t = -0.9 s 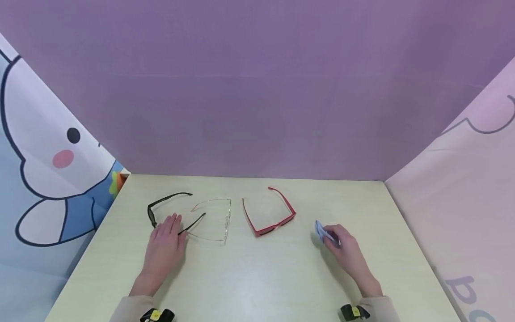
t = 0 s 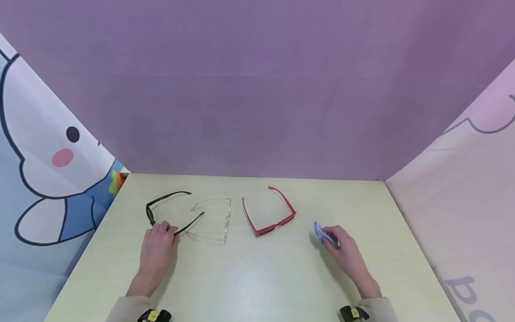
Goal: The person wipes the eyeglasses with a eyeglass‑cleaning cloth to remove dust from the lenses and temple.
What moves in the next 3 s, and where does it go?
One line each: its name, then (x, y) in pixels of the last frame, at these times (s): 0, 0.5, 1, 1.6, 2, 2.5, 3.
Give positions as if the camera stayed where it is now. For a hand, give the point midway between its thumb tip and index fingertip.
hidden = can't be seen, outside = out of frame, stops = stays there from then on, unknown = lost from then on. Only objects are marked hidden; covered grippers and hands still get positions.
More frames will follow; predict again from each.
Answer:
black sunglasses: (157, 223) (157, 223) (155, 223) (175, 212) (208, 206) (243, 203) (260, 201)
light blue cleaning cloth: (323, 234) (323, 235) (323, 234) (320, 233) (313, 230) (302, 227) (297, 217)
left hand: (174, 234) (166, 237) (165, 234) (174, 227) (195, 223) (215, 219) (225, 215)
right hand: (322, 238) (321, 238) (321, 238) (318, 231) (311, 231) (300, 227) (294, 216)

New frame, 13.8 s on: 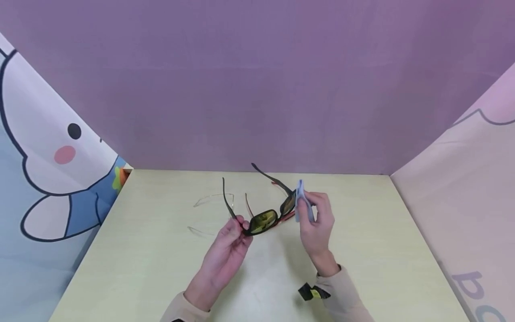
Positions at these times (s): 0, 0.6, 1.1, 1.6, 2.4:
light blue cleaning cloth: (303, 197) (304, 198) (300, 203) (290, 212) (292, 214)
right hand: (298, 199) (301, 199) (298, 205) (291, 212) (291, 216)

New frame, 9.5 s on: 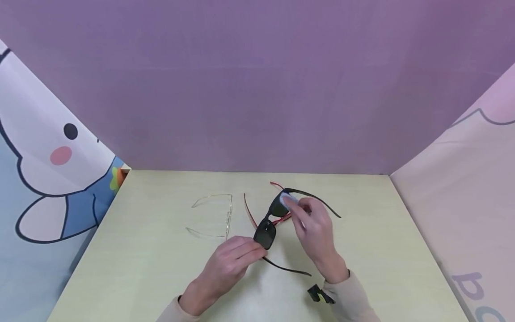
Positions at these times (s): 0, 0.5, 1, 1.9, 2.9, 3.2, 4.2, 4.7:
black sunglasses: (270, 218) (271, 219) (271, 220) (270, 219) (269, 219) (271, 222) (266, 234) (265, 240)
light blue cleaning cloth: (288, 200) (290, 200) (290, 201) (280, 210) (277, 211) (287, 204) (302, 215) (279, 232)
right hand: (285, 206) (286, 205) (287, 205) (280, 213) (279, 214) (286, 209) (300, 215) (279, 236)

